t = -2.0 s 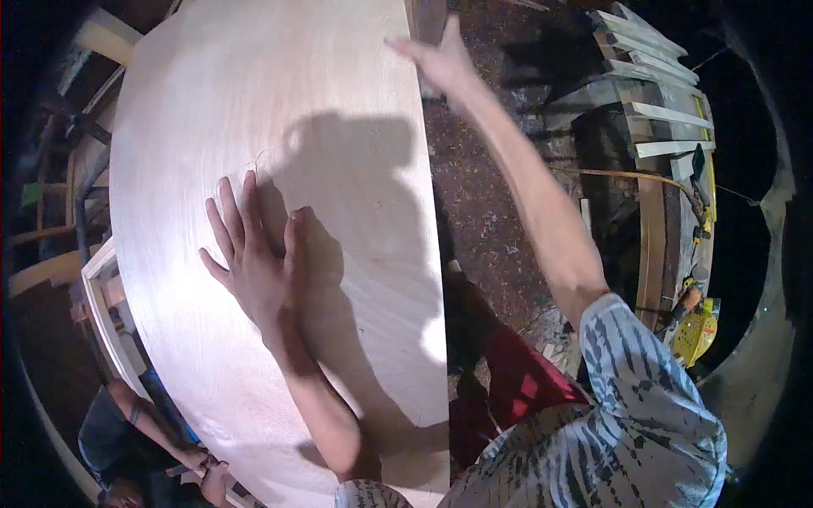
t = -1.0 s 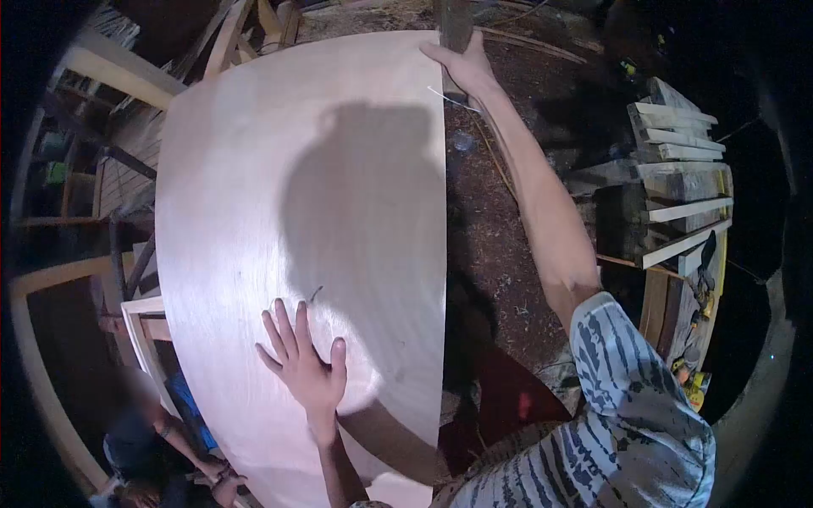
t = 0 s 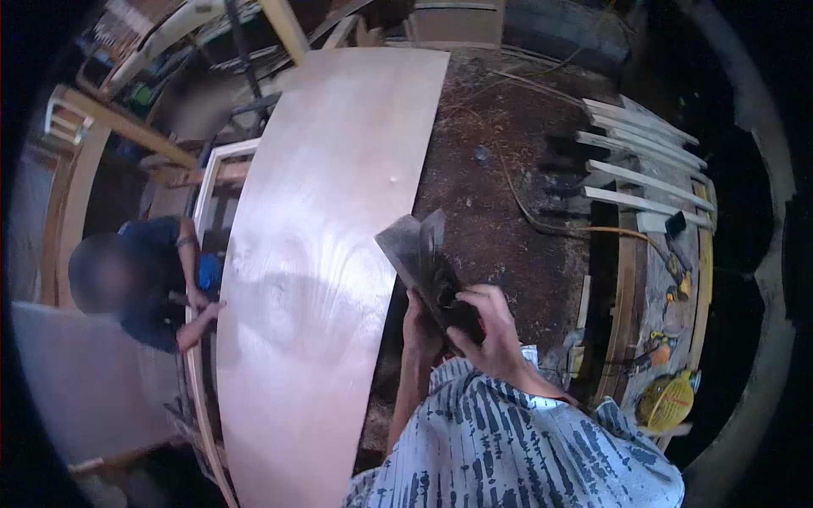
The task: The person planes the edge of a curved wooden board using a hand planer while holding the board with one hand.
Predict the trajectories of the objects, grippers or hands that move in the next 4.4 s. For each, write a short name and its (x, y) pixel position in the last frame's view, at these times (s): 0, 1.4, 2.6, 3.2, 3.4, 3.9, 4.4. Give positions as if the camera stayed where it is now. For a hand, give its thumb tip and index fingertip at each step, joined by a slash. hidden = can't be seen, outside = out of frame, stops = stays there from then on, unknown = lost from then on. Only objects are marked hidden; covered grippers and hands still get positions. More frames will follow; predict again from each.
wooden hand plane: (427, 273) (442, 356) (405, 285) (403, 298) (382, 415) (391, 379) (415, 257)
large plywood board: (311, 273) (311, 273) (325, 281) (325, 295) (326, 300) (326, 312) (328, 301)
left hand: (405, 288)/(441, 274) (346, 445)/(347, 444) (313, 305)/(298, 289) unknown
right hand: (453, 334)/(461, 298) (450, 362)/(440, 350) (384, 303)/(417, 286) (379, 318)/(420, 303) (356, 431)/(393, 417) (365, 400)/(404, 383) (392, 276)/(433, 261)

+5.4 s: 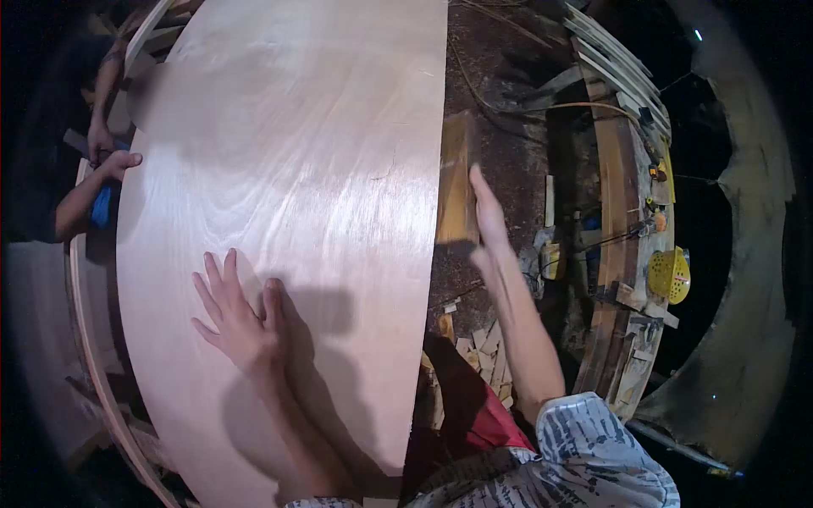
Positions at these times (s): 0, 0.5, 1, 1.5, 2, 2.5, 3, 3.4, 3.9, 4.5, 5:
wooden hand plane: (457, 180) (454, 190) (459, 149) (459, 149) (436, 365) (437, 365) (431, 386) (423, 440) (450, 276) (506, 437) (513, 410)
large plywood board: (282, 241) (286, 246) (286, 245) (285, 245) (283, 273) (281, 269) (279, 266) (280, 269) (277, 260) (274, 242) (274, 242)
right hand: (472, 167)/(458, 172) (447, 194)/(455, 179) (445, 147)/(461, 136) (448, 148)/(459, 141) (423, 397)/(448, 359) (420, 399)/(443, 361) (419, 418)/(442, 381) (411, 473)/(427, 437) (431, 303)/(469, 260) (503, 486)/(521, 459) (500, 431)/(499, 408)

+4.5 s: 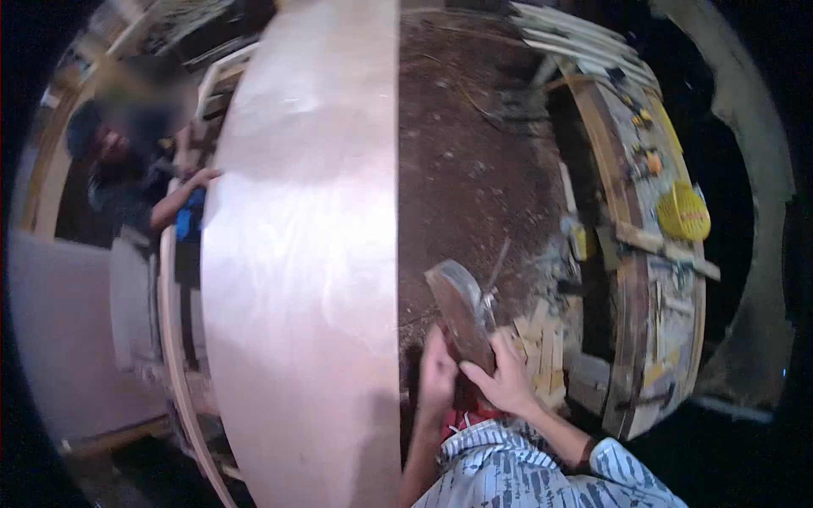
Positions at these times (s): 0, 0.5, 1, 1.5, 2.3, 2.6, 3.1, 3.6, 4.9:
wooden hand plane: (464, 315) (491, 316) (449, 240) (469, 210) (410, 157) (406, 154) (410, 234) (416, 295) (413, 223)
large plywood board: (302, 235) (302, 235) (302, 235) (302, 235) (322, 215) (322, 222) (319, 256) (323, 254) (326, 253)
left hand: (443, 343)/(434, 321) (492, 343)/(457, 314) (460, 259)/(430, 249) (429, 203)/(419, 183) (343, 168)/(323, 147) (344, 168)/(323, 147) (329, 249)/(308, 226) stops
right hand: (465, 365)/(482, 339) (494, 351)/(490, 329) (504, 257)/(507, 237) (466, 251)/(483, 225) (392, 183)/(422, 164) (392, 185)/(417, 162) (388, 269)/(415, 244) (391, 337)/(431, 297) (389, 268)/(432, 231)

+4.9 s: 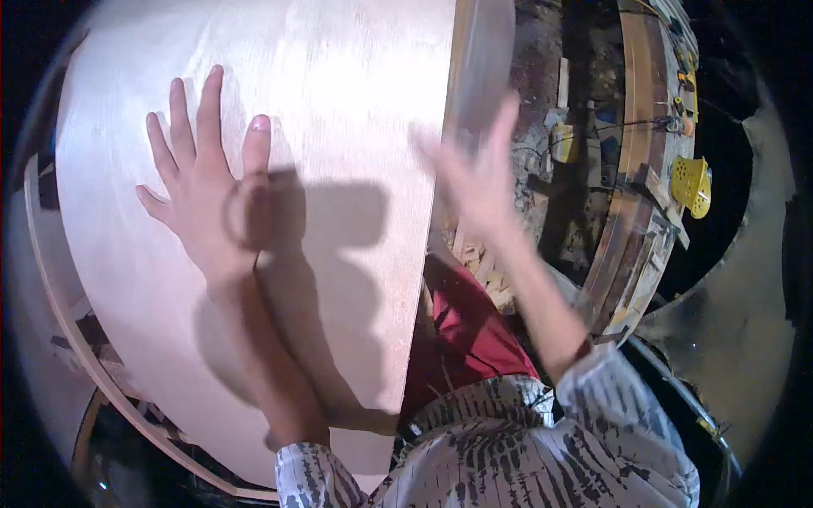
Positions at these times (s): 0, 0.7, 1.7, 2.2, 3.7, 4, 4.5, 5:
wooden hand plane: (478, 83) (479, 108) (553, 361) (514, 360) (443, 415) (435, 409) (474, 410) (481, 487)
large plywood board: (254, 114) (252, 115) (285, 279) (302, 243) (313, 300) (319, 316) (303, 309) (287, 331)
left hand: (262, 120)/(223, 73) (258, 124)/(215, 76) (358, 483)/(365, 495) (389, 480)/(388, 473) (268, 333)/(212, 313) (266, 332)/(208, 304) (251, 343)/(212, 323) (461, 491)/(478, 457)
right hand: (409, 165)/(504, 107) (418, 175)/(508, 119) (552, 349)/(535, 349) (522, 366)/(511, 362) (417, 446)/(444, 413) (403, 421)/(423, 382) (467, 440)/(488, 428) (510, 502)/(513, 491)

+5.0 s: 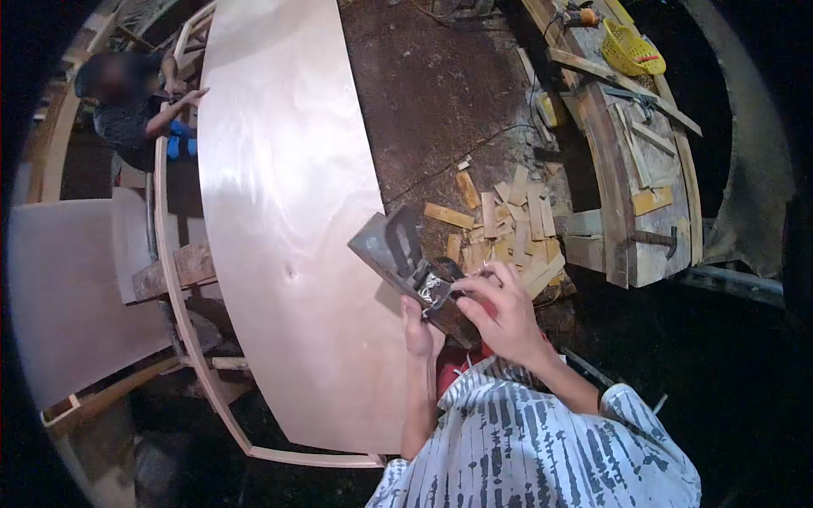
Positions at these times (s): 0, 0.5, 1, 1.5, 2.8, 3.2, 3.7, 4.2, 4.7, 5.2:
wooden hand plane: (413, 277) (406, 289) (411, 309) (422, 295) (418, 271) (426, 322) (430, 312) (418, 291) (403, 256) (379, 159)
large plywood board: (290, 178) (290, 178) (290, 178) (290, 178) (325, 258) (325, 256) (331, 260) (317, 238) (313, 226) (307, 216)
left hand: (400, 298)/(427, 269) (406, 308)/(400, 278) (404, 326)/(400, 291) (438, 300)/(415, 278) (339, 309)/(311, 292) (298, 316)/(269, 308) stops
right hand: (461, 306)/(461, 287) (463, 297)/(455, 281) (459, 336)/(429, 334) (462, 356)/(456, 332) (409, 317)/(432, 276) (413, 361)/(431, 319) (414, 349)/(436, 309) (403, 326)/(423, 288) (389, 284)/(405, 242) (362, 183)/(384, 144)

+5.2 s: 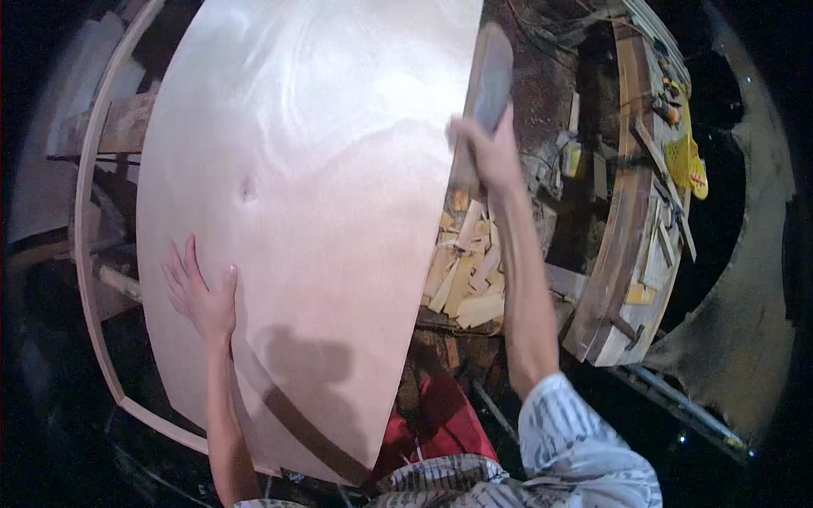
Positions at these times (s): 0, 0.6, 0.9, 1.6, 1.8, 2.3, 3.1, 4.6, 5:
wooden hand plane: (485, 102) (488, 96) (492, 80) (482, 116) (494, 41) (494, 37) outside (464, 202) (478, 150)
large plywood board: (307, 121) (316, 104) (316, 108) (315, 86) (316, 79) (316, 56) (324, 73) (319, 83) (308, 130)
left hand: (228, 265)/(189, 235) (231, 269)/(189, 237) (231, 266)/(189, 236) (234, 271)/(189, 237) (233, 273)/(188, 240) (237, 270)/(188, 241) (234, 270)/(187, 243) (235, 272)/(190, 242) (289, 308)/(247, 258)
right hand: (452, 115)/(492, 89) (455, 113)/(490, 88) (456, 102)/(494, 75) (452, 126)/(493, 89) (469, 47)/(493, 36) (469, 48)/(492, 35) outside (430, 251)/(472, 207) (434, 184)/(484, 150)

